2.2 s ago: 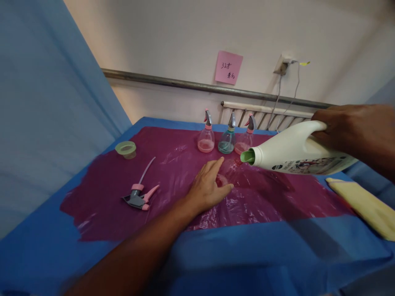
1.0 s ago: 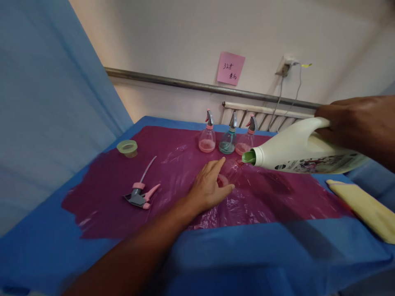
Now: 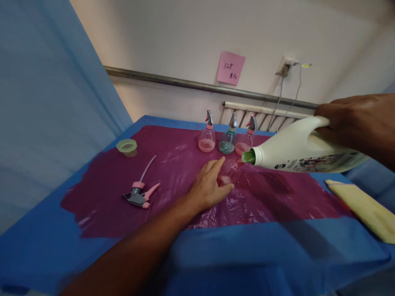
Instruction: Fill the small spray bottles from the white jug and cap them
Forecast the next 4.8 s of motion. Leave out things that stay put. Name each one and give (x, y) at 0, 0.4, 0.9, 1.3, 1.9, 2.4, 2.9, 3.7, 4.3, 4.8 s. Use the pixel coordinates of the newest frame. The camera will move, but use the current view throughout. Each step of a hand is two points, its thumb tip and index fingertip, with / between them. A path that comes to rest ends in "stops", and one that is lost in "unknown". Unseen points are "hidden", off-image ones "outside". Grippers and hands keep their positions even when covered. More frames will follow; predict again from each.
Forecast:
white detergent jug with green spout: (304, 149) (304, 148) (304, 148) (305, 148) (305, 147) (306, 148) (288, 158) (289, 157) (295, 153) (295, 153)
pink and grey spray head with tube: (139, 196) (139, 196) (139, 196) (139, 196) (139, 196) (139, 196) (139, 196) (139, 196) (139, 196) (145, 204)
right hand: (322, 127)/(334, 127) (323, 127)/(334, 128) (325, 126)/(334, 127) (324, 124)/(335, 126) (324, 123)/(335, 125) (328, 126)/(335, 127) (303, 142)/(304, 142) (294, 156)/(293, 156) (241, 187)/(232, 180) (137, 204)/(136, 203)

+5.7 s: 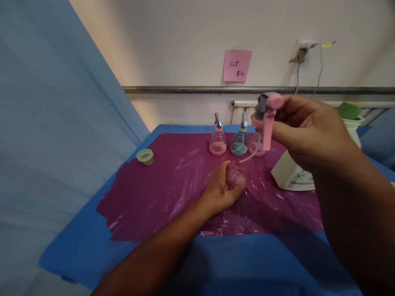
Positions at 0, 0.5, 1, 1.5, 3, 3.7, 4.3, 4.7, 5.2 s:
pink and grey spray head with tube: (265, 113) (244, 154) (247, 155) (242, 159) (239, 156) (242, 158) (239, 153) (239, 155) (243, 157)
left hand: (244, 187)/(229, 162) (244, 187)/(234, 161) (244, 186)/(234, 161) (244, 186)/(234, 163) (245, 189)/(238, 162) (243, 182)/(238, 153) stops
right hand: (252, 123)/(255, 113) (239, 165)/(236, 155) (243, 167)/(237, 156) (237, 168)/(242, 157) (234, 168)/(244, 157) (246, 161)/(246, 136) (239, 164)/(243, 143) (239, 164)/(243, 139) (237, 165)/(244, 139)

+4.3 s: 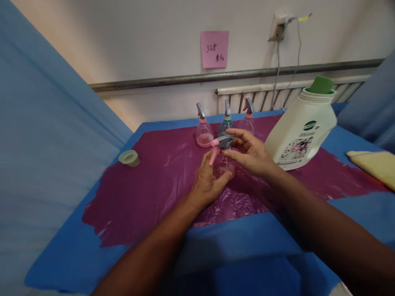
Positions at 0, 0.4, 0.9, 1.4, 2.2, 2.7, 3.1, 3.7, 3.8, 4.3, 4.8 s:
clear pink spray bottle: (224, 166) (226, 167) (225, 167) (226, 167) (224, 167) (222, 166) (218, 165) (212, 161) (213, 160) (213, 160) (219, 160)
pink and grey spray head with tube: (222, 144) (224, 145) (228, 146) (225, 147) (223, 146) (217, 145) (213, 145) (205, 139) (206, 137) (207, 139) (215, 137)
left hand: (229, 173)/(221, 146) (230, 171)/(220, 143) (230, 172)/(221, 145) (230, 171)/(222, 144) (230, 171)/(226, 147) (231, 170)/(226, 147) (224, 174)/(221, 149) (217, 168)/(213, 144) (217, 166)/(213, 143) (212, 168)/(207, 147) (219, 172)/(200, 143)
right hand: (222, 154)/(225, 133) (222, 154)/(225, 129) (222, 156)/(226, 128) (226, 155)/(226, 131) (224, 155)/(225, 134) (219, 155)/(226, 136) (217, 155)/(224, 137) (217, 154)/(221, 128) (217, 151)/(220, 127) (225, 159)/(231, 132) (230, 165)/(237, 136)

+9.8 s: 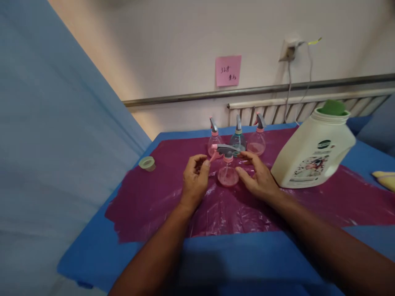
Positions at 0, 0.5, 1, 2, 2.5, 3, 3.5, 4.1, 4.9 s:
left hand: (208, 160)/(207, 158) (218, 170)/(219, 167) (220, 172)/(221, 172) (223, 171)/(221, 165) (226, 175)/(223, 163) (225, 174)/(225, 162) (227, 175)/(228, 169) (227, 178)/(224, 162) (221, 176)/(222, 165)
right hand: (237, 168)/(239, 152) (236, 176)/(235, 161) (237, 174)/(237, 162) (242, 171)/(240, 161) (241, 172)/(240, 162) (243, 174)/(234, 164) (241, 177)/(233, 167) (239, 177)/(237, 158) (240, 173)/(235, 164)

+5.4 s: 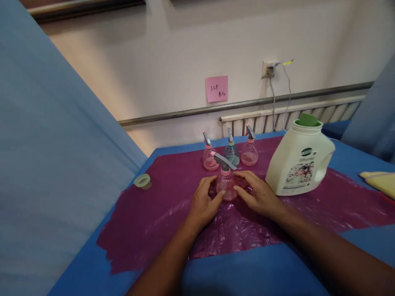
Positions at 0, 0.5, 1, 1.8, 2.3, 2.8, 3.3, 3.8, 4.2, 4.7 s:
left hand: (222, 192)/(219, 178) (223, 192)/(219, 179) (230, 197)/(218, 176) (230, 198)/(220, 174) (234, 199)/(220, 172) (234, 197)/(221, 174) (228, 196)/(219, 173) (222, 195)/(219, 174) (228, 195)/(219, 182) (224, 193)/(219, 179)
right hand: (236, 187)/(232, 176) (236, 189)/(233, 176) (233, 195)/(232, 174) (232, 196)/(231, 172) (233, 192)/(232, 171) (233, 194)/(231, 174) (235, 190)/(233, 173) (241, 183)/(235, 176) stops

